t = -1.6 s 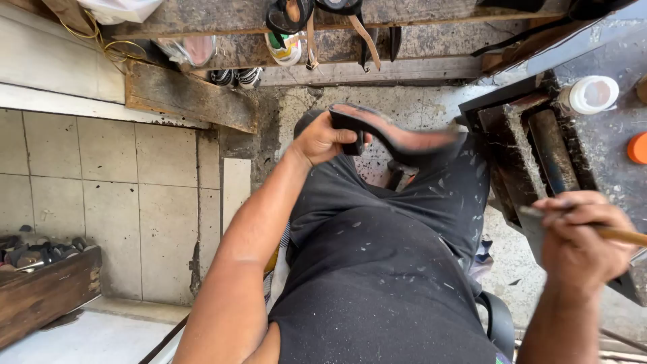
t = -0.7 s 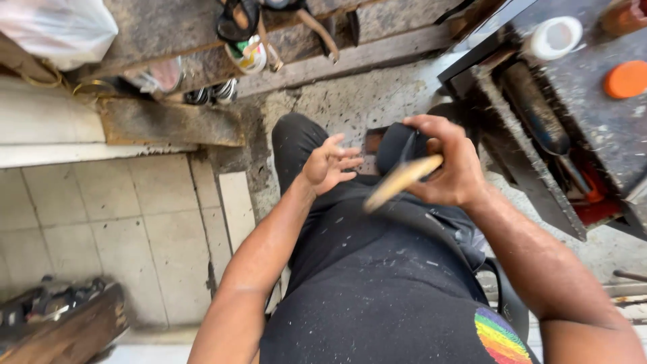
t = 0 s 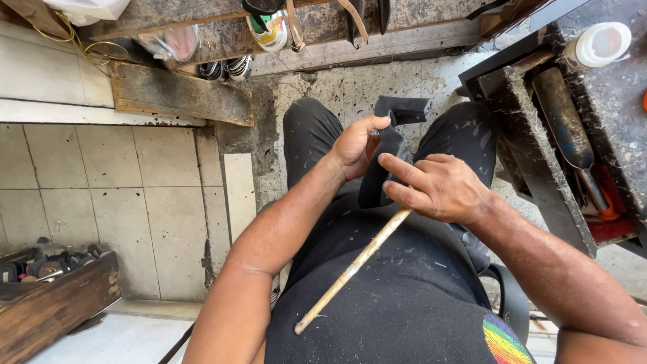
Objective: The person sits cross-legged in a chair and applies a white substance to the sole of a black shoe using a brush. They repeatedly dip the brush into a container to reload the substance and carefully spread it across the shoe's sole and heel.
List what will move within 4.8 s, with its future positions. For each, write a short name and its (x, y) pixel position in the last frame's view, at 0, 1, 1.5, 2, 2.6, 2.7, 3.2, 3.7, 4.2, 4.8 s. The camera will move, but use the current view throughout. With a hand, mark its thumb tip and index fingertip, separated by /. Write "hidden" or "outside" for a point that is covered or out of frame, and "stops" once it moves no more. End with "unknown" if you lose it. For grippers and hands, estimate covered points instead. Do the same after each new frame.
small white jar: (598, 45) (598, 45) (642, 88) (645, 83) stops
left hand: (389, 118)/(399, 133) (378, 142)/(397, 129) (391, 156)/(419, 148) (385, 156)/(412, 159) (391, 136)/(414, 160) (397, 136)/(416, 162) (378, 120)/(411, 149) (393, 127)/(424, 168) (398, 132)/(419, 169) (398, 138)/(419, 175)
right hand: (404, 196)/(384, 186) (576, 59)/outside (628, 94)/outside outside outside outside outside (542, 181)/(570, 153) (486, 158)/(510, 157) (493, 140)/(529, 147)

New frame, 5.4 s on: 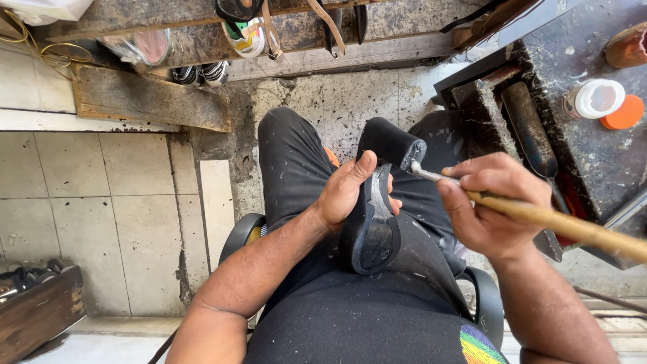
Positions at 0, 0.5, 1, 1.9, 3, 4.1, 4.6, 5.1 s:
right hand: (443, 184)/(466, 186) (453, 173)/(469, 180) (447, 196)/(460, 203) (476, 170)/(489, 184) (472, 153)/(503, 149) (454, 165)/(472, 167) (454, 161)/(471, 163) (480, 130)/(510, 133)

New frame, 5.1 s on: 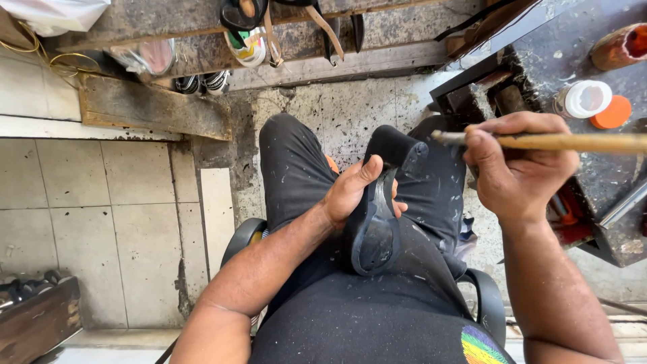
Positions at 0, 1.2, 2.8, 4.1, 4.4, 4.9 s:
left hand: (375, 158)/(392, 190) (347, 148)/(379, 165) (349, 179)/(361, 152) (357, 181)/(367, 160) (359, 182)/(369, 161) (361, 182)/(372, 156)
right hand: (472, 126)/(500, 128) outside unknown

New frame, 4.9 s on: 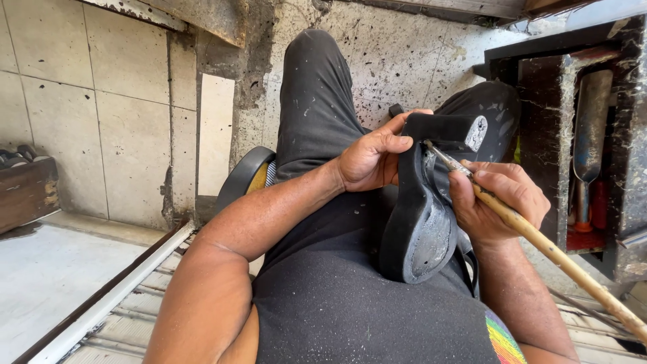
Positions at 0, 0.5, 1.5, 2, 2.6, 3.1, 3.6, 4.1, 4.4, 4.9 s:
left hand: (411, 143)/(429, 115) (412, 143)/(435, 108) (422, 146)/(452, 103) (418, 147)/(445, 105) (411, 146)/(428, 113) (408, 146)/(425, 117) (412, 147)/(431, 114) (413, 151)/(438, 111) (413, 153)/(438, 110) (411, 150)/(431, 114)
right hand: (455, 173)/(481, 180) (460, 168)/(483, 174) (473, 182)/(498, 185) (488, 196)/(521, 193) (473, 189)/(499, 197) (447, 185)/(470, 197) (449, 170)/(474, 179) (459, 192)/(479, 194) (478, 204)/(504, 197) (455, 187)/(481, 190)

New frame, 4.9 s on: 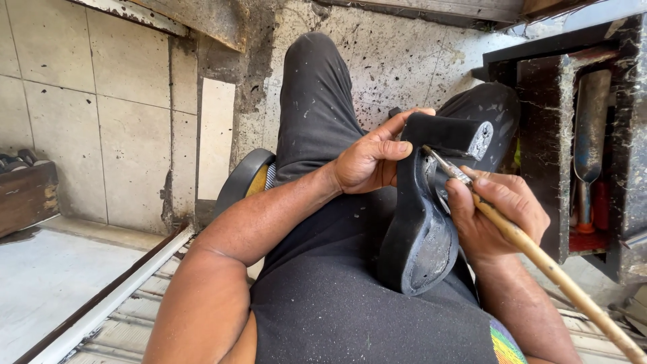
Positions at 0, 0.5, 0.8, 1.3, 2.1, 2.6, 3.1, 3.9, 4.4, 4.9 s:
left hand: (411, 148)/(430, 114) (406, 148)/(423, 120) (405, 148)/(422, 122) (404, 149)/(421, 124) (408, 153)/(431, 117) (409, 153)/(432, 116) (401, 144)/(428, 111) (411, 136)/(451, 91) (399, 136)/(426, 110) (403, 146)/(428, 128)
right hand: (454, 184)/(481, 187) (452, 192)/(459, 205) (440, 202)/(441, 199) (452, 203)/(449, 205) (457, 183)/(473, 181) (462, 187)/(478, 189) outside outside outside (561, 216)/(573, 206)

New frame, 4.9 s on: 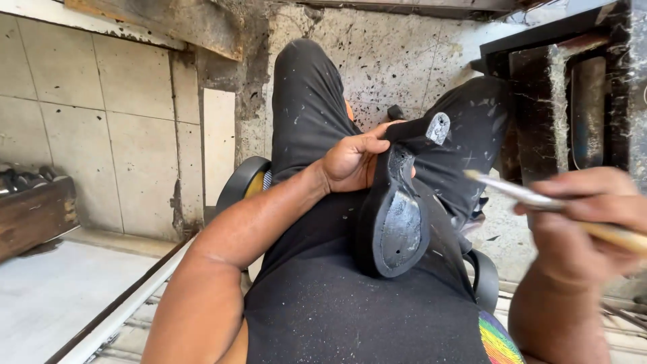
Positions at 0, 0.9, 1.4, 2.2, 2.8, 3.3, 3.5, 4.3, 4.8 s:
left hand: (387, 146)/(414, 126) (391, 149)/(412, 131) (392, 150)/(411, 129) (388, 144)/(416, 112) (388, 147)/(433, 96) (392, 148)/(435, 99) (391, 148)/(435, 99) (388, 149)/(426, 108) (382, 151)/(419, 116)
right hand: (548, 210)/(561, 200) (446, 210)/(456, 222) (441, 206)/(451, 220) (485, 215)/(498, 219) (504, 189)/(525, 192) (512, 197)/(526, 202) (515, 199)/(542, 207) (490, 189)/(512, 202) (439, 209)/(451, 218)

